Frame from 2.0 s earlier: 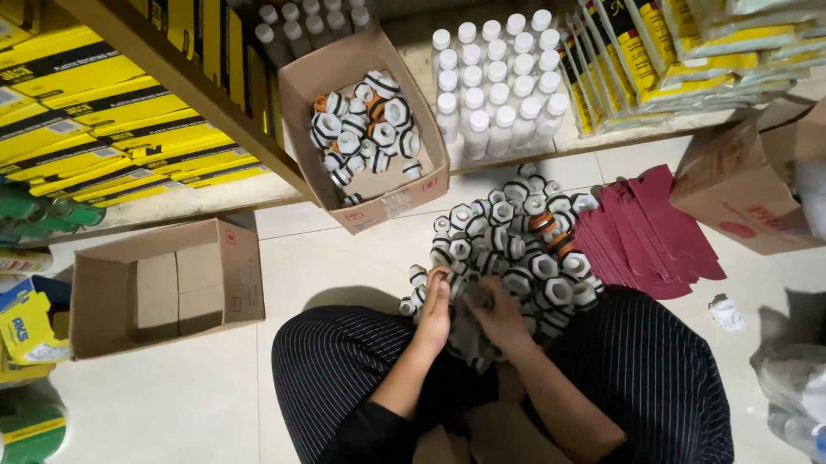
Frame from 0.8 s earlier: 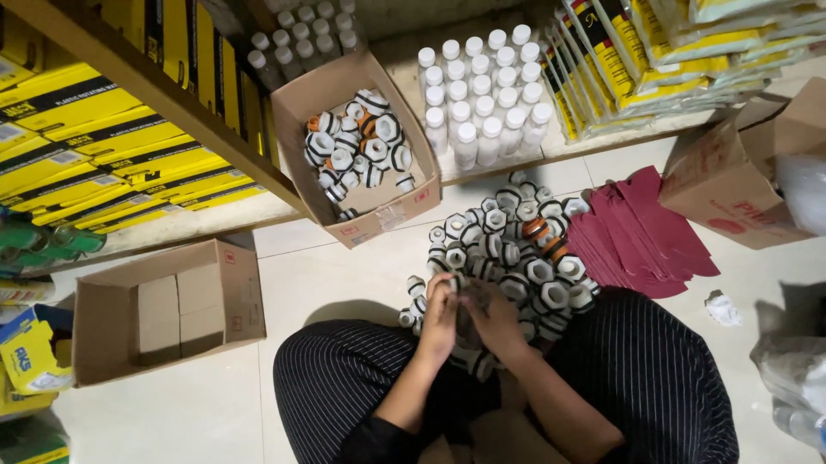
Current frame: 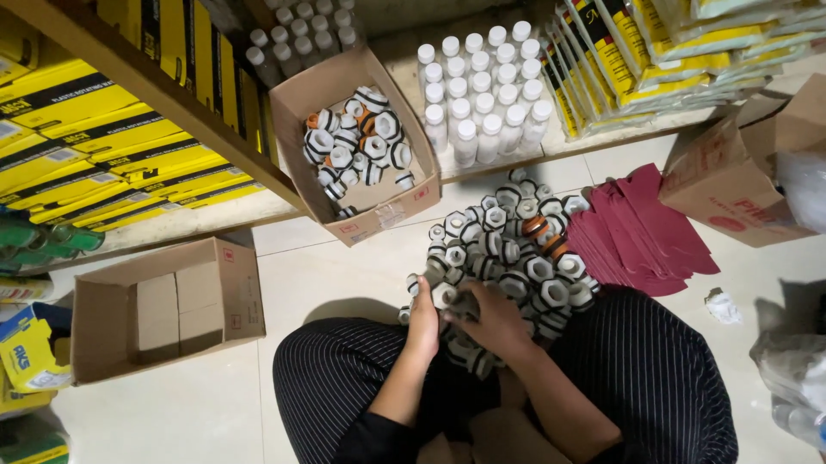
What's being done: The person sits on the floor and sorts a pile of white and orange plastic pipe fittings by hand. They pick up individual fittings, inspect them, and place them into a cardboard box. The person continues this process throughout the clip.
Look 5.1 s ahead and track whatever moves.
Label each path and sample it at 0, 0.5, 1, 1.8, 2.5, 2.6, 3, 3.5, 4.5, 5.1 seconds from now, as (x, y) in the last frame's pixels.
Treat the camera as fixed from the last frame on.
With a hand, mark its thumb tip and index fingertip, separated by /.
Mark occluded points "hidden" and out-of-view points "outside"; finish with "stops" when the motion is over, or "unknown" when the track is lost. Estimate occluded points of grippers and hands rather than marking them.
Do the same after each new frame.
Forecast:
grey wiping cloth: (465, 307) (466, 314) (472, 301) (468, 316) (470, 307) (471, 308) (471, 307) (499, 304) hidden (510, 289)
white fitting with black ring: (444, 295) (437, 309) (456, 284) (446, 303) (453, 287) (449, 290) (449, 290) (405, 215) hidden hidden
left hand: (421, 277)/(433, 290) (422, 269)/(448, 283) (453, 272)/(452, 275) (433, 279)/(454, 292) (446, 286)/(442, 280) (451, 261)/(449, 272) (449, 287)/(449, 276) (397, 198)/(394, 201) (544, 192)/(529, 169) (520, 213)/(504, 207)
right hand: (458, 314)/(459, 284) (464, 320)/(461, 297) (465, 299)/(471, 275) (454, 292)/(453, 286) (465, 306)/(469, 285) (460, 293)/(470, 284) (452, 290)/(461, 290) (513, 256)/(511, 270) (501, 282)/(480, 286) (543, 270)/(526, 271)

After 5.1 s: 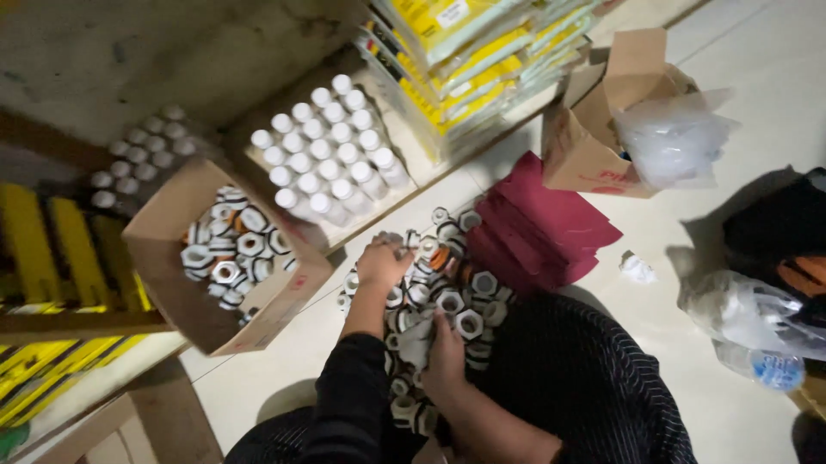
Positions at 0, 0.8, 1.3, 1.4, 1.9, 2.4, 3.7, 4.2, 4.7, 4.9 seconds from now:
grey wiping cloth: (417, 340) (397, 333) (387, 355) (388, 356) (367, 372) (394, 349) (383, 357) (383, 355) (383, 357) (376, 350)
white fitting with black ring: (388, 244) (368, 352) (375, 353) (373, 353) (348, 352) (383, 357) hidden hidden hidden hidden
small white fitting with black ring: hidden (270, 346) hidden hidden hidden hidden hidden hidden (310, 334) (340, 354)
left hand: (414, 251)/(403, 246) (361, 359)/(362, 335) (367, 356)/(367, 336) (363, 354)/(365, 333) (326, 356)/(336, 333) (370, 349)/(380, 335) (302, 355)/(311, 354) (309, 326)/(303, 324) (319, 341)/(328, 336) (344, 359)/(349, 343)
right hand: (440, 310)/(430, 313) (387, 334)/(419, 308) (356, 354)/(392, 329) (365, 348)/(399, 325) (353, 387)/(360, 354) (379, 332)/(398, 323) (376, 336)/(406, 345) (364, 346)/(407, 341) stops

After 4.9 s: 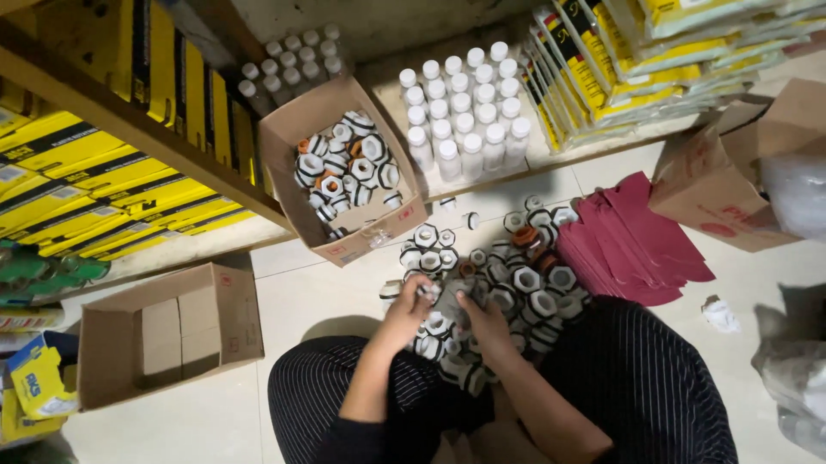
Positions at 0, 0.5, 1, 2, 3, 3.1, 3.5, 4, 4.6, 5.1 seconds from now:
grey wiping cloth: (457, 299) (451, 309) (454, 312) (459, 312) (464, 306) (465, 307) (473, 300) (488, 288) (502, 286) (517, 266)
small white fitting with black ring: (423, 291) (434, 316) (433, 306) (433, 310) (446, 312) (446, 312) (438, 316) hidden hidden hidden
white fitting with black ring: hidden hidden hidden hidden hidden hidden hidden hidden (467, 216) (474, 261)
left hand: (426, 297)/(433, 284) (427, 307)/(438, 307) (430, 321)/(431, 294) (421, 287)/(439, 286) (442, 293)/(449, 292) (439, 296)/(450, 301) (429, 303)/(439, 317) (435, 252)/(443, 241) (470, 211)/(463, 202) (477, 268)/(480, 241)
right hand: (451, 287)/(484, 300) (441, 301)/(468, 290) (437, 299)/(460, 301) (444, 318)/(465, 295) (451, 322)/(477, 304) (451, 321)/(475, 304) (448, 312)/(466, 294) (472, 281)/(482, 283) (501, 278)/(493, 279) (526, 256)/(511, 276)

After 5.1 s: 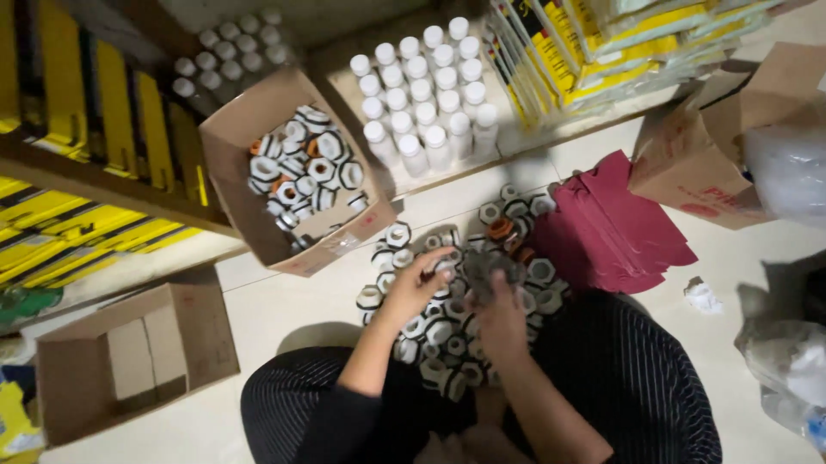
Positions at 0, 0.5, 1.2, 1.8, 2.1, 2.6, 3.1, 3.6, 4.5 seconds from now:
grey wiping cloth: (488, 275) (437, 330) (441, 313) (452, 309) (438, 311) (446, 310) (448, 309) (442, 306) (454, 304)
white fitting with black ring: (445, 267) (415, 324) (405, 310) (430, 326) (414, 318) (423, 323) (434, 325) (425, 318) (439, 323)
left hand: (449, 274)/(451, 245) (409, 336)/(404, 310) (397, 317)/(393, 293) (430, 332)/(431, 315) (419, 327)/(410, 298) (426, 329)/(422, 306) (437, 334)/(429, 301) (428, 326)/(422, 297) (438, 335)/(443, 308)
right hand: (497, 264)/(482, 285) (434, 335)/(415, 317) (425, 311)/(465, 299) (429, 296)/(462, 297) (416, 304)/(459, 300) (421, 295)/(464, 300) (412, 300)/(443, 292) (408, 303)/(443, 291) (427, 296)/(441, 286)

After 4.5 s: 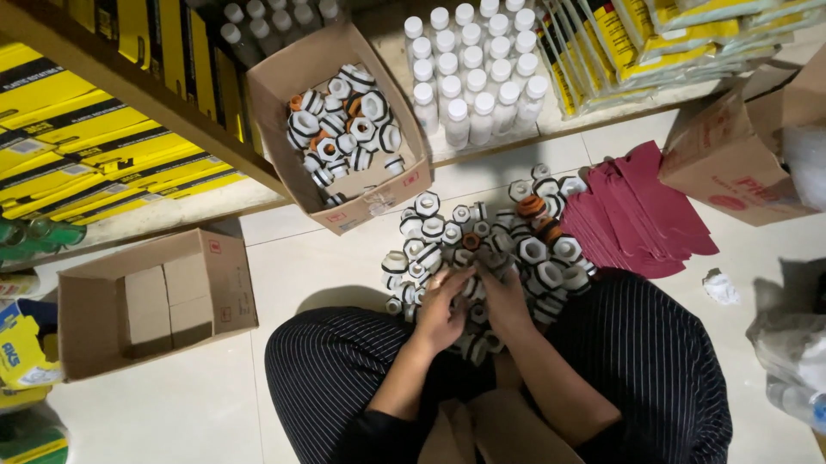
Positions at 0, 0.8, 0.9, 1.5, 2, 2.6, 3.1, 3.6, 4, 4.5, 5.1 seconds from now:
grey wiping cloth: (490, 264) (485, 266) (487, 266) (478, 270) (482, 266) (482, 279) (480, 276) (462, 283) (458, 280) (465, 295) (460, 299)
white fitting with black ring: (470, 285) (472, 289) (469, 283) (454, 271) (402, 215) hidden hidden hidden hidden hidden hidden
white fitting with black ring: hidden hidden hidden hidden hidden hidden (457, 220) (437, 286) (436, 285) (447, 293) (445, 289)
left hand: (467, 297)/(475, 270) (472, 298)/(480, 278) (469, 296)/(464, 271) (458, 286)/(451, 252) (423, 225)/(407, 228) (471, 235)/(459, 214) (468, 226)/(455, 225) (440, 290)/(438, 292) (438, 290)/(439, 289) (435, 284)/(438, 290) (430, 276)/(438, 293)
right hand: (467, 253)/(476, 248) (456, 282)/(461, 264) (476, 261)/(474, 256) (456, 266)/(470, 261) (465, 258)/(460, 267) (480, 259)/(474, 266) (479, 256)/(476, 264) (438, 280)/(455, 280) (426, 277)/(461, 267) (451, 277)/(447, 282) (454, 274)/(451, 279)

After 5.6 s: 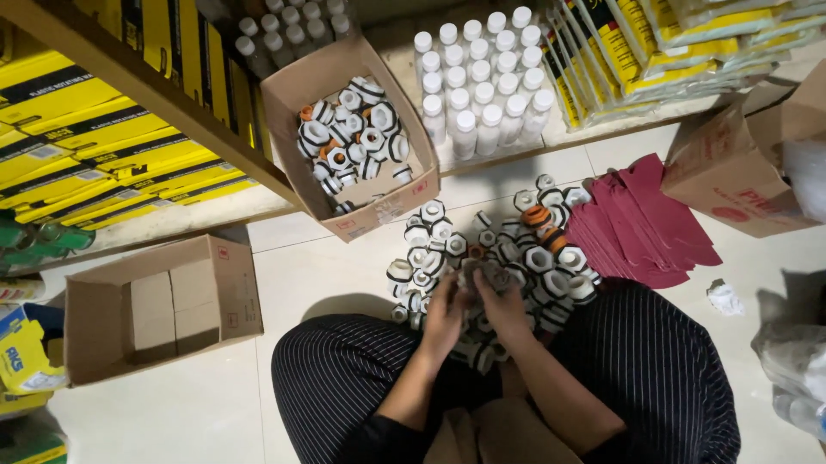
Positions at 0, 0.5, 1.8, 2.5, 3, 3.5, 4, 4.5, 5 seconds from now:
grey wiping cloth: (488, 278) (472, 286) (467, 291) (458, 307) (491, 276) (454, 299) (488, 274) (510, 276) (504, 275)
white fitting with black ring: (463, 282) (452, 275) (446, 280) (437, 294) (447, 304) (419, 278) hidden hidden hidden
white fitting with black ring: hidden hidden hidden hidden hidden hidden hidden (474, 211) (464, 256)
left hand: (463, 285)/(468, 272) (450, 284)/(448, 267) (440, 281)/(443, 269) (418, 267)/(431, 264) (436, 276)/(452, 277) (398, 264)/(416, 262) (432, 207)/(413, 192) (482, 223)/(491, 211) (468, 248)/(470, 254)
right hand: (469, 261)/(494, 268) (457, 283)/(468, 265) (463, 287)/(468, 264) (438, 308)/(441, 294) (481, 266)/(488, 262) (442, 301)/(451, 285) (478, 261)/(492, 256) (519, 260)/(515, 263) (517, 258)/(504, 263)

